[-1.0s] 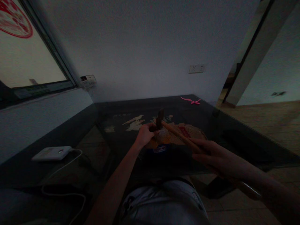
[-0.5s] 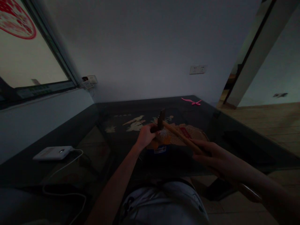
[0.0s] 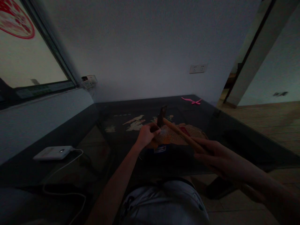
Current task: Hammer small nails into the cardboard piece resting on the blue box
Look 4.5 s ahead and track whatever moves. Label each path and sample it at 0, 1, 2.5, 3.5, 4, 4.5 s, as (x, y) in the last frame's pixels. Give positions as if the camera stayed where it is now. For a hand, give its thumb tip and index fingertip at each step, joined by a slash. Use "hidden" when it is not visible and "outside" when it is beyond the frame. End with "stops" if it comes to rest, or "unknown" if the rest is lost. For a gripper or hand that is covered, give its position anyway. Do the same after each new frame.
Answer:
wooden-handled hammer: (181, 134) (181, 138) (201, 142) (200, 143) (195, 137) (186, 137)
small metal nail: hidden hidden hidden (135, 138) (153, 126) (160, 128)
left hand: (159, 131)/(159, 131) (159, 132)/(159, 130) (131, 156)/(130, 155) (130, 138)/(130, 137) (153, 126)/(153, 120) (161, 128)/(160, 125)
right hand: (193, 153)/(185, 139) (192, 155)/(185, 142) (212, 167)/(204, 149) (209, 167)/(200, 150) (200, 155)/(194, 146) (193, 154)/(186, 145)

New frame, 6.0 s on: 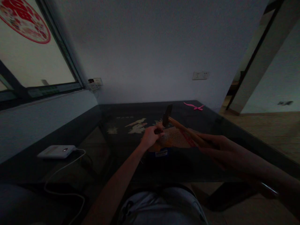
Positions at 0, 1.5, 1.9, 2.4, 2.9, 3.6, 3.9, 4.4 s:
right hand: (195, 149)/(184, 135) (194, 154)/(185, 141) (194, 155)/(184, 142) (196, 154)/(187, 139) stops

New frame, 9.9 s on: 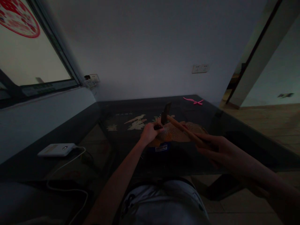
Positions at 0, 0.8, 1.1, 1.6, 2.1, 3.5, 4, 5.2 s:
wooden-handled hammer: (186, 131) (186, 130) (187, 134) (216, 139) (209, 143) (205, 145) (205, 145) (190, 126)
small metal nail: hidden hidden hidden (140, 155) hidden (158, 121) (165, 127) hidden
left hand: (163, 130)/(163, 129) (163, 130)/(163, 129) (165, 131)/(164, 124) (132, 129)/(132, 128) (137, 154)/(138, 153) (158, 122)/(157, 117) (166, 126)/(165, 125) (166, 130)/(165, 129)
right hand: (195, 151)/(185, 136) (196, 150)/(187, 136) (195, 151)/(188, 138) (221, 158)/(211, 151) (211, 162)/(203, 150) (208, 164)/(202, 152) (209, 163)/(203, 152) (203, 146)/(191, 127)

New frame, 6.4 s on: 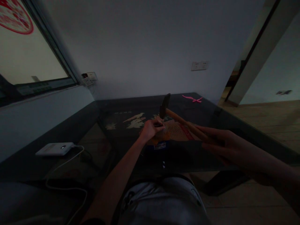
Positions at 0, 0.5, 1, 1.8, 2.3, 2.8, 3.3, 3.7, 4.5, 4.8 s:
wooden-handled hammer: (187, 124) (186, 132) (187, 128) (188, 128) (188, 126) (185, 131) (185, 129) (184, 131) stops
right hand: (201, 149)/(189, 129) (200, 152)/(189, 133) (199, 147)/(188, 131) (200, 147)/(189, 132) (199, 147)/(190, 132) (198, 149)/(188, 134) (197, 147)/(186, 132) (196, 148)/(185, 132) stops

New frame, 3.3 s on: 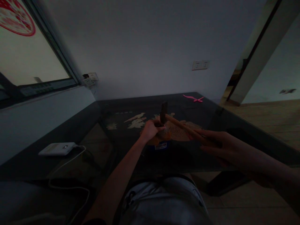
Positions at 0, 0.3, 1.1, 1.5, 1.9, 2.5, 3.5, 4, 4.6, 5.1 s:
right hand: (198, 147)/(187, 131) (197, 148)/(185, 131) (198, 147)/(186, 132) (198, 149)/(185, 133) (199, 147)/(186, 132) (200, 144)/(190, 126) (199, 147)/(187, 130) (198, 149)/(186, 134) (199, 146)/(184, 130) (203, 144)/(191, 126)

